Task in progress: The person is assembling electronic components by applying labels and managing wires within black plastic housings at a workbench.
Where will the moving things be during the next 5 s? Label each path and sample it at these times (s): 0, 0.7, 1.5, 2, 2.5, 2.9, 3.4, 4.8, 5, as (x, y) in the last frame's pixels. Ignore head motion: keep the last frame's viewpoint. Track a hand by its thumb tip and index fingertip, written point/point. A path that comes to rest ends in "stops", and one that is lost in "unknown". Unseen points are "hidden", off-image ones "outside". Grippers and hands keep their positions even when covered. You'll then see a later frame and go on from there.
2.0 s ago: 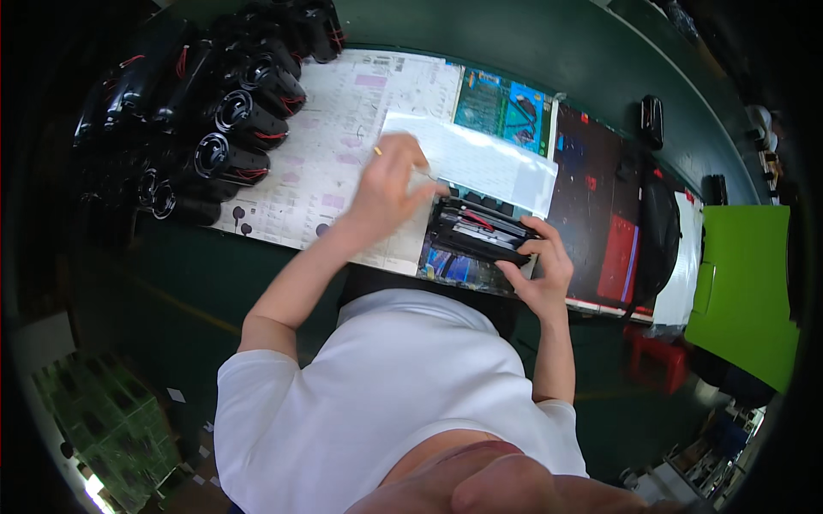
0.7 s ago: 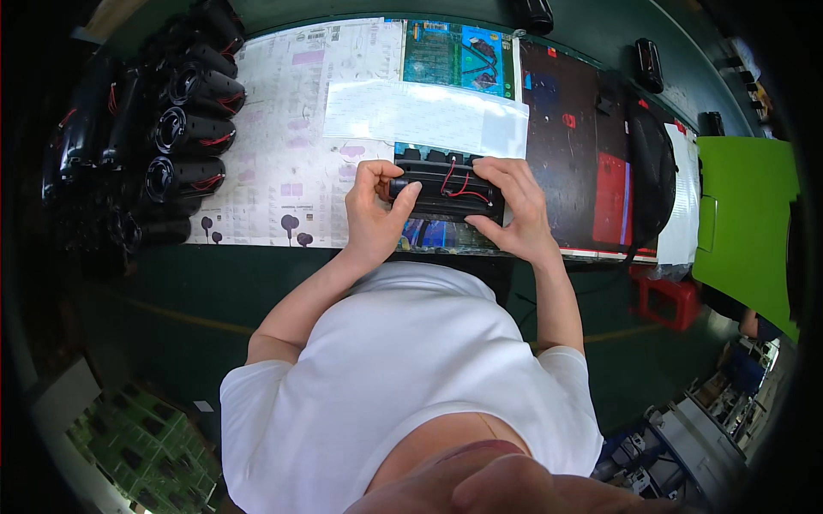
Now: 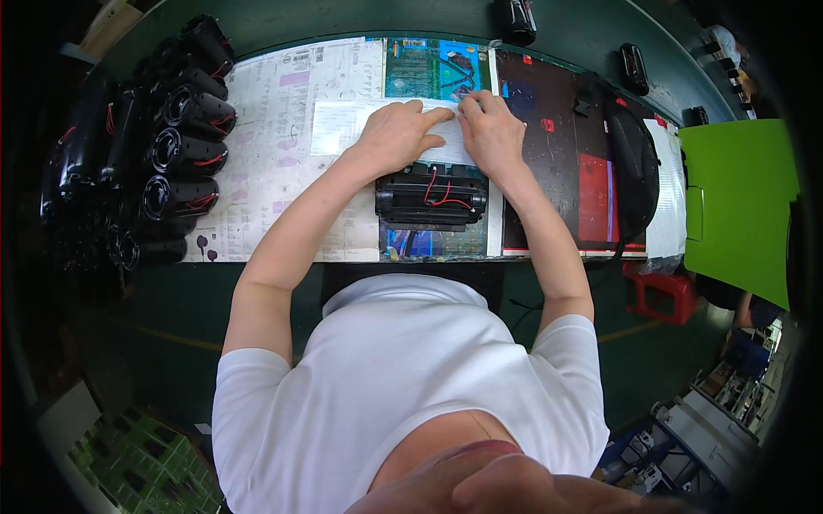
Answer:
thin white adhesive strip: (458, 103) (452, 114) (439, 186) (436, 188) (439, 187) (437, 187) (436, 186) (435, 213) (437, 214)
left hand: (440, 142)/(447, 118) (421, 142)/(420, 128) (400, 184)/(387, 181) (399, 193)/(392, 185) (399, 192)/(392, 184) (407, 221)/(397, 172) (398, 191)/(392, 182) (400, 215)/(389, 214) (398, 217)/(383, 213)
right hand: (462, 120)/(461, 108) (487, 98)/(487, 97) (469, 189)/(471, 189) (466, 196)/(474, 195) (467, 193)/(476, 191) (406, 193)/(404, 179) (469, 193)/(476, 188) (466, 221)/(466, 215) (477, 224)/(471, 212)

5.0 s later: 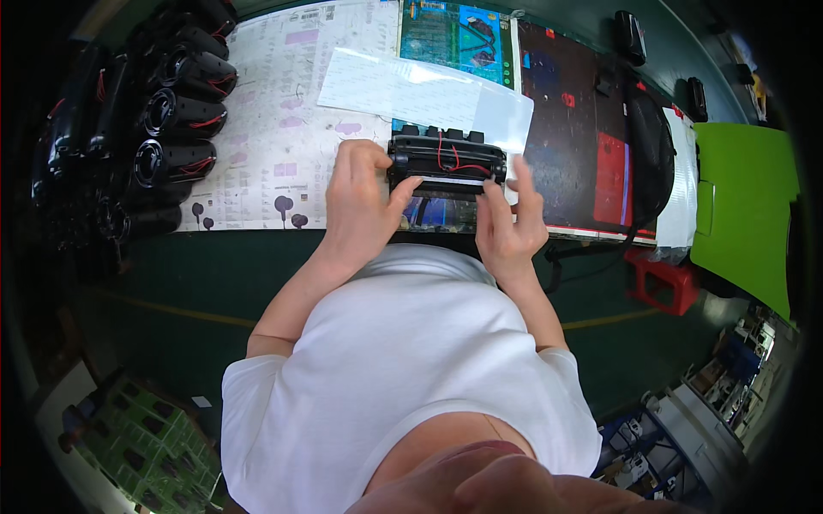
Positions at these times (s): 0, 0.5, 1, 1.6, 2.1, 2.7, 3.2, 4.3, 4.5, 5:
black plastic housing with red wires: (446, 162) (445, 159) (448, 159) outside stops
black plastic housing with red wires: hidden hidden hidden (75, 110) (436, 141) (443, 164) stops
thin white adhesive strip: hidden hidden hidden hidden hidden hidden hidden (470, 87) (463, 93) (453, 131)
left hand: (410, 183)/(394, 177) (432, 188)/(440, 177) (418, 193)/(404, 177) (91, 113)/(64, 125) (398, 170)/(397, 133) (414, 184)/(404, 151) (446, 108)/(457, 81) (446, 111)/(435, 105) (435, 99)/(426, 101) (414, 132)/(402, 132)
right hand: (492, 195)/(488, 181) (453, 187)/(461, 179) (476, 188)/(496, 178) (528, 28)/(535, 12) (468, 171)/(479, 100) (462, 194)/(475, 144) (481, 92)/(478, 74) (501, 78)/(501, 79) (497, 92)/(496, 92) (487, 133)/(486, 131)

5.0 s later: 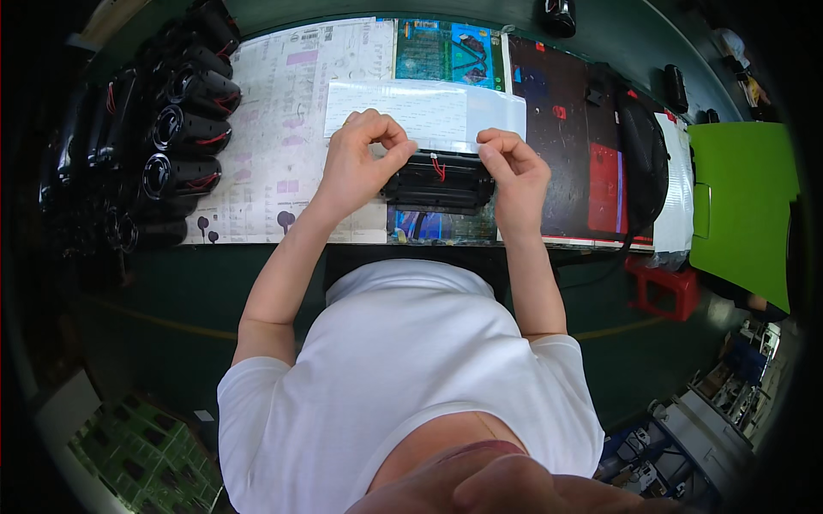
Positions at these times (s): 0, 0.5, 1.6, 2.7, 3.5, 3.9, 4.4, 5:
thin white adhesive strip: (447, 146) (442, 171) (436, 167) (442, 159) (443, 184) (441, 186) (444, 187) hidden
left hand: (410, 149)/(399, 149) (401, 172)/(396, 173) (395, 180)/(383, 159) (406, 165)/(398, 156) (407, 180)/(393, 180) (407, 185)/(395, 186) (401, 193)/(388, 180) (424, 208)/(406, 189)
right hand: (480, 148)/(479, 146) (473, 178)/(481, 177) (476, 168)/(490, 164) (478, 163)/(483, 149) (475, 182)/(487, 172) (475, 181)/(484, 171) (485, 197)/(489, 182) (467, 203)/(483, 195)

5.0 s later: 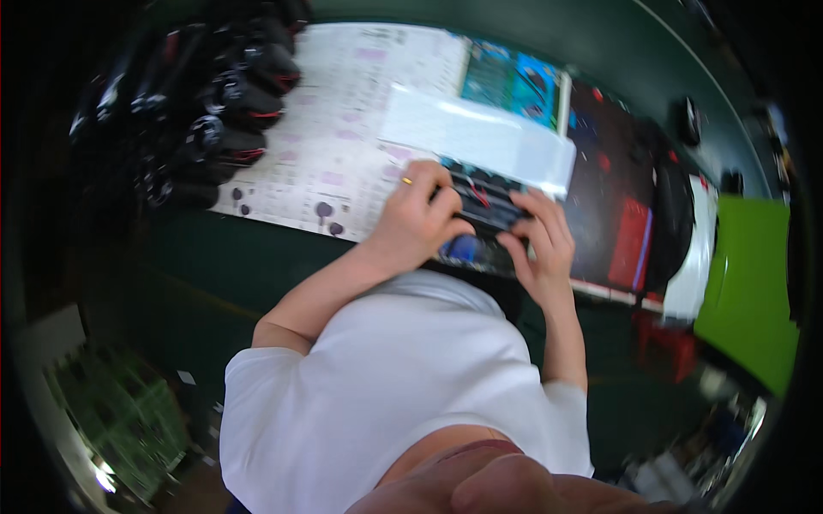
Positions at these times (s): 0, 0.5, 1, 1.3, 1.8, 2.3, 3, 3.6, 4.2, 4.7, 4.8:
black plastic housing with red wires: (481, 206) (562, 85) (655, 101) stops
black plastic housing with red wires: hidden (122, 80) (148, 49) (484, 180) (480, 210) stops
thin white adhesive strip: hidden hidden hidden hidden hidden hidden (523, 129) (519, 131) (490, 198) stops
left hand: (463, 231)/(451, 209) (134, 75)/(100, 86) (154, 76)/(112, 72) (437, 200)/(458, 173) (448, 228)/(457, 177) (467, 161)/(469, 134) (496, 153)/(507, 129) (486, 145)/(478, 139) (453, 195)/(449, 186) stops
right hand: (504, 234)/(521, 231) (574, 105)/(591, 103) (567, 107)/(579, 89) (528, 174)/(519, 139) (489, 234)/(513, 193) (530, 163)/(534, 138) (532, 131)/(533, 130) (550, 135)/(552, 134) (521, 208)/(525, 208) stops

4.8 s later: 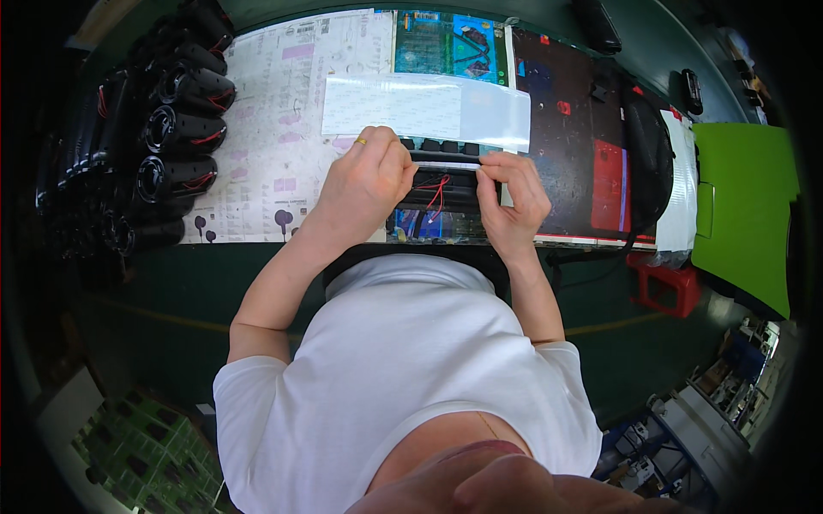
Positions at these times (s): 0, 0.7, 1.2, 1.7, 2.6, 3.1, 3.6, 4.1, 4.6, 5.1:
black plastic housing with red wires: (444, 180) (436, 179) (437, 180) (443, 182) (438, 179) (439, 178) (437, 180) (433, 172) (494, 46) (515, 6)
black plastic housing with red wires: hidden hidden hidden hidden hidden hidden hidden hidden (102, 121) (128, 109)
thin white adhesive strip: (447, 166) (428, 163) (440, 166) (429, 130) (442, 191) (445, 189) (427, 189) hidden hidden hidden
left hand: (406, 170)/(401, 166) (409, 198)/(396, 151) (404, 175)/(397, 152) (406, 163)/(397, 161) (405, 188)/(395, 189) (401, 191)/(391, 186) (424, 205)/(430, 195) (421, 201)/(414, 182) (202, 117)/(165, 112) (140, 132)/(100, 135)
right hand: (482, 171)/(487, 172) (462, 168)/(464, 156) (476, 171)/(483, 157) (446, 106)/(453, 101) (479, 189)/(484, 187) (483, 204)/(480, 194) (444, 201)/(447, 189) (449, 201)/(471, 189) (515, 76)/(534, 65) (508, 69)/(523, 45)

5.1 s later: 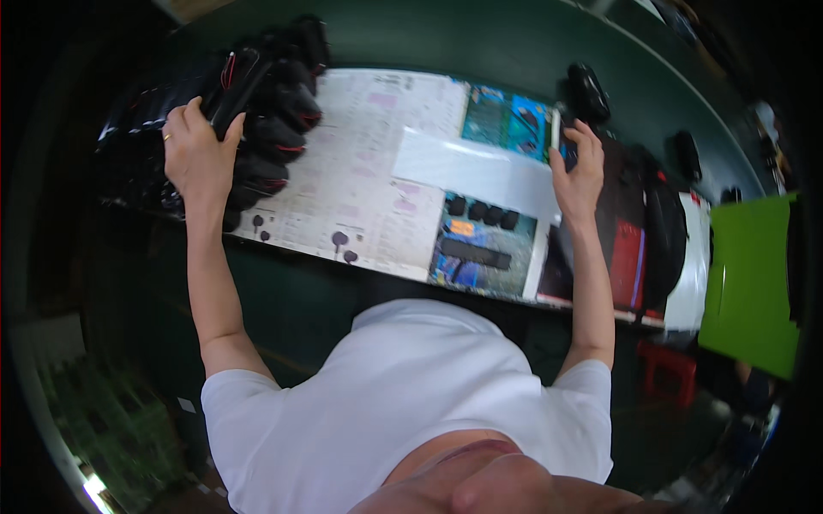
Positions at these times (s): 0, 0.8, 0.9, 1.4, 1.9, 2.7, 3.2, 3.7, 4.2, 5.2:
black plastic housing with red wires: (235, 90) (487, 239) stops
thin white adhesive strip: hidden hidden hidden hidden (513, 165) (500, 203) (495, 226) (496, 224) (493, 216) (485, 200)
left hand: (237, 115)/(202, 100) (461, 257)/(476, 213) (463, 256)/(476, 213) (484, 190)/(494, 167) (488, 190)/(496, 165) (468, 202)/(458, 198) (461, 222)/(457, 217) (464, 222)/(459, 216) (461, 255)/(468, 207) (462, 219)/(456, 215)
right hand: (553, 151)/(567, 131) (501, 264)/(517, 220) (500, 264)/(517, 220) (513, 167)/(511, 154) (526, 152)/(529, 152) (527, 210)/(528, 210) (521, 236)/(525, 236) (521, 233)/(529, 232) (481, 226)/(484, 215) (504, 178)/(512, 173)

